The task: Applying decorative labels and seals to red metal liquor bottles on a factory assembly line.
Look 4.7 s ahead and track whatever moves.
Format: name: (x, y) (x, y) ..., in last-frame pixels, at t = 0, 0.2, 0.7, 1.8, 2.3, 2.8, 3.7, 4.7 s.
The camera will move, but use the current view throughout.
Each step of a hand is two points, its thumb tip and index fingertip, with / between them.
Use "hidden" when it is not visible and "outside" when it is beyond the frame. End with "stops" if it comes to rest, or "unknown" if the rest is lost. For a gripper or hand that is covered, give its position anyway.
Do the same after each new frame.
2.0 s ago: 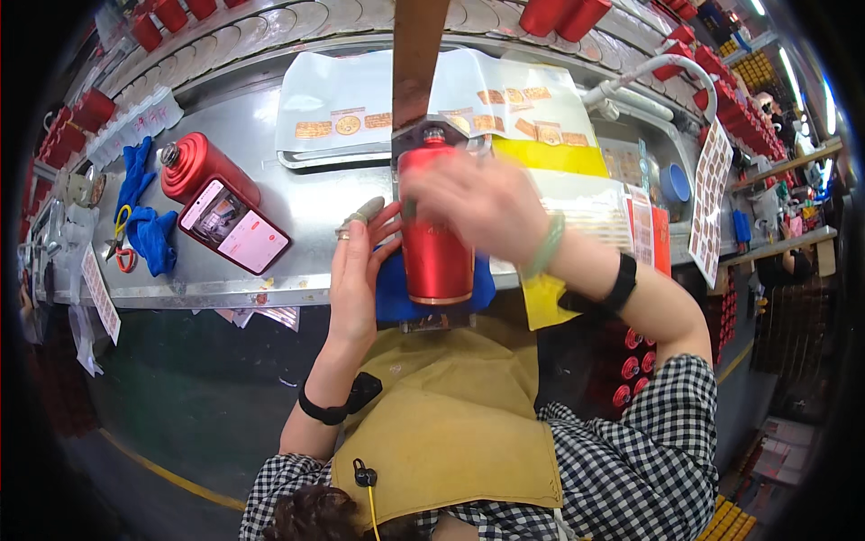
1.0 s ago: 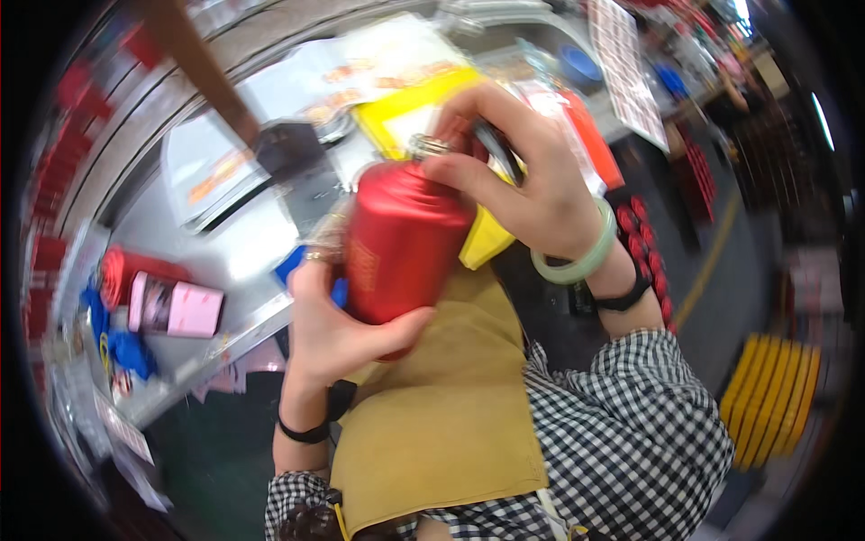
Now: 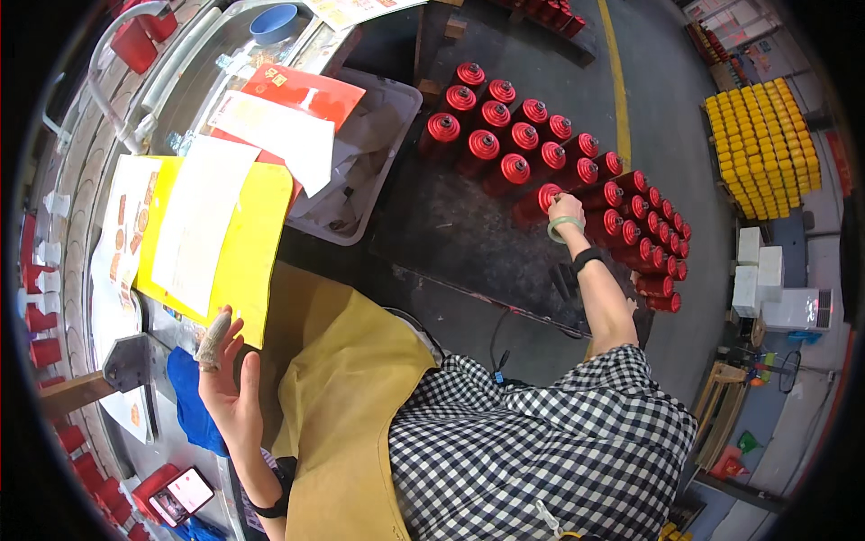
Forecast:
red metal liquor bottle: (538, 206) (553, 189) hidden hidden hidden hidden hidden hidden
red metal liquor bottle: hidden hidden hidden (76, 424) (76, 424) (71, 389) hidden (176, 403)
small black scraper: hidden hidden hidden (249, 274) hidden hidden (255, 313) (218, 397)
left hand: (248, 356)/(223, 318) (258, 353)/(231, 315) (266, 368)/(234, 338) unknown
right hand: (551, 199)/(552, 198) (559, 187)/(563, 188) (540, 157)/(541, 152) (231, 272)/(221, 273) (237, 257)/(231, 251) (250, 237)/(246, 232) (238, 314)/(232, 317) (235, 425)/(163, 371)

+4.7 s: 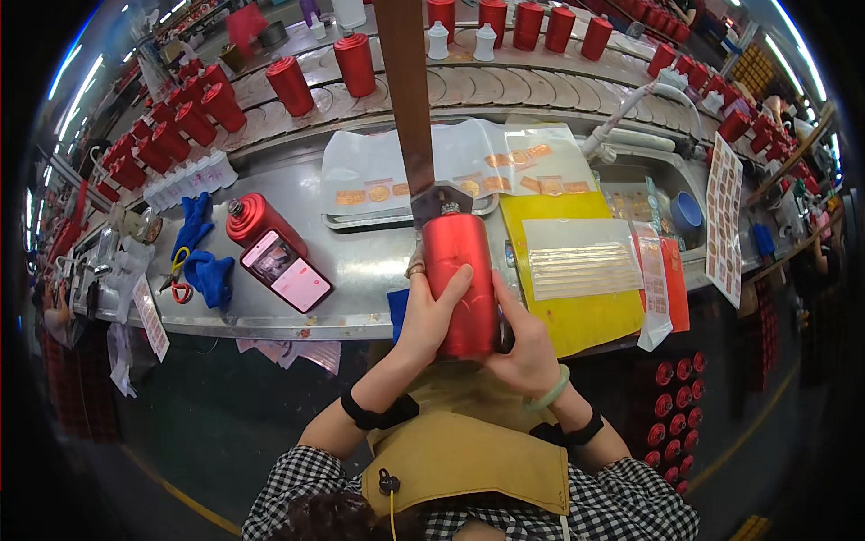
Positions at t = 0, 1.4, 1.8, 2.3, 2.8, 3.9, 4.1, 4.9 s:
red metal liquor bottle: (461, 284) (444, 269) (445, 266) (446, 268) (448, 266) (428, 283) (432, 280) (441, 268)
small black scraper: (506, 334) (581, 284) (620, 241) hidden hidden hidden hidden hidden
left hand: (466, 268)/(439, 245) (459, 286)/(409, 235) (468, 282)/(414, 234) (470, 285)/(415, 237) (472, 282)/(416, 235) (449, 300)/(396, 253) (452, 298)/(399, 248) (455, 284)/(407, 239)
right hand: (465, 350)/(498, 268) (557, 287)/(560, 279) (597, 243)/(602, 243) (551, 252)/(567, 246) (553, 248)/(565, 240) (647, 239)/(650, 233) (648, 225)/(658, 221) (633, 165)/(637, 176)

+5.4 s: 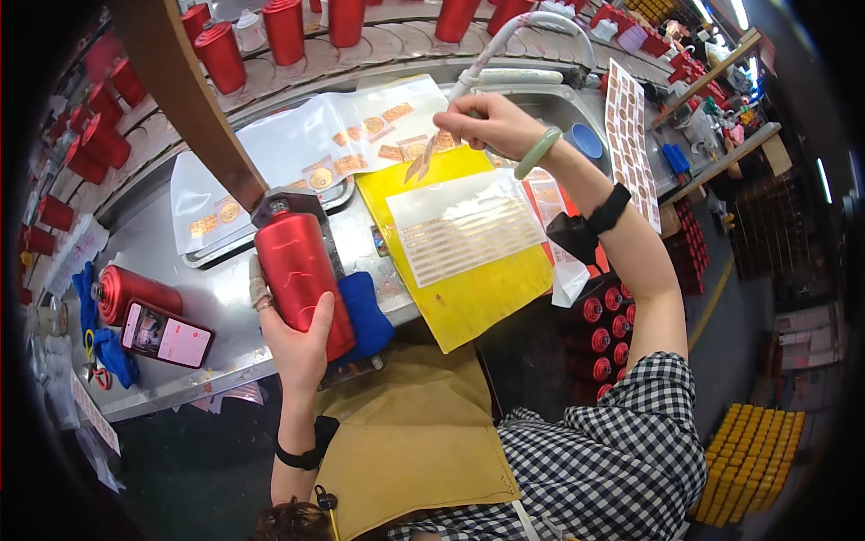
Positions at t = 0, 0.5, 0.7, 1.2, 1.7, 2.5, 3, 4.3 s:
red metal liquor bottle: (304, 284) (306, 288) (310, 288) (309, 287) (309, 285) (290, 315) (277, 365) hidden
gold label decal: (422, 158) (257, 119) (265, 130) (277, 148) stops
left hand: (325, 297)/(262, 258) (336, 302)/(266, 259) (341, 305)/(265, 262) (342, 305)/(268, 262) (341, 304)/(269, 260) (311, 350)/(248, 308) (290, 392)/(234, 355) unknown
right hand: (433, 122)/(453, 141) (248, 113)/(272, 117) (250, 143)/(258, 140) (283, 160)/(302, 147) (345, 144)/(344, 119) (540, 152)/(536, 135) (526, 161)/(524, 149) (541, 141)/(537, 139)

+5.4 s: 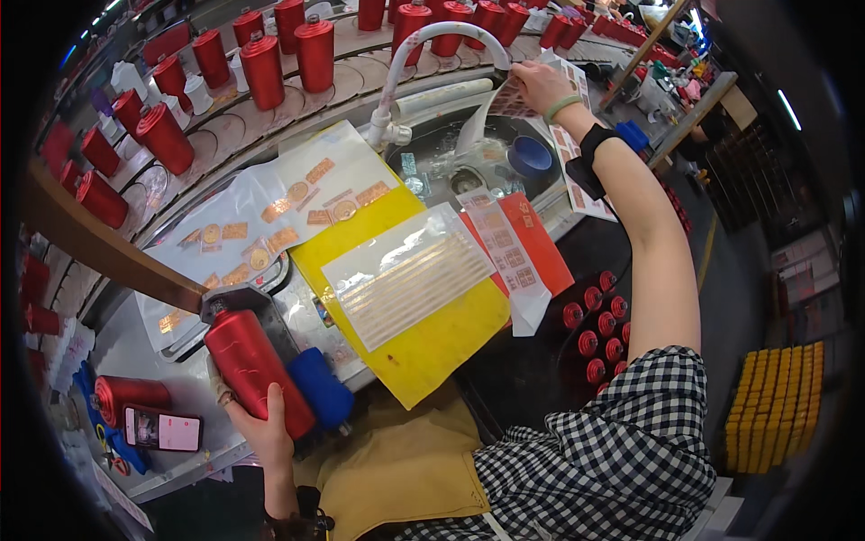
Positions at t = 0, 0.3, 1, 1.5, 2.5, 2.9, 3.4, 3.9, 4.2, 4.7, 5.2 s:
sheet of gold label decals: (497, 115) (516, 137) (541, 144) (540, 196) (526, 222) (522, 223) (526, 224) (531, 230) stops
right hand: (520, 79)/(516, 73) (540, 80)/(540, 74) (580, 102)/(570, 86) (596, 175)/(600, 177) (580, 205)/(583, 200) (596, 199)/(596, 200) (572, 227)/(587, 224) (537, 298)/(543, 299) (536, 311)/(535, 319) (519, 276)/(502, 256) (515, 275)/(501, 254)

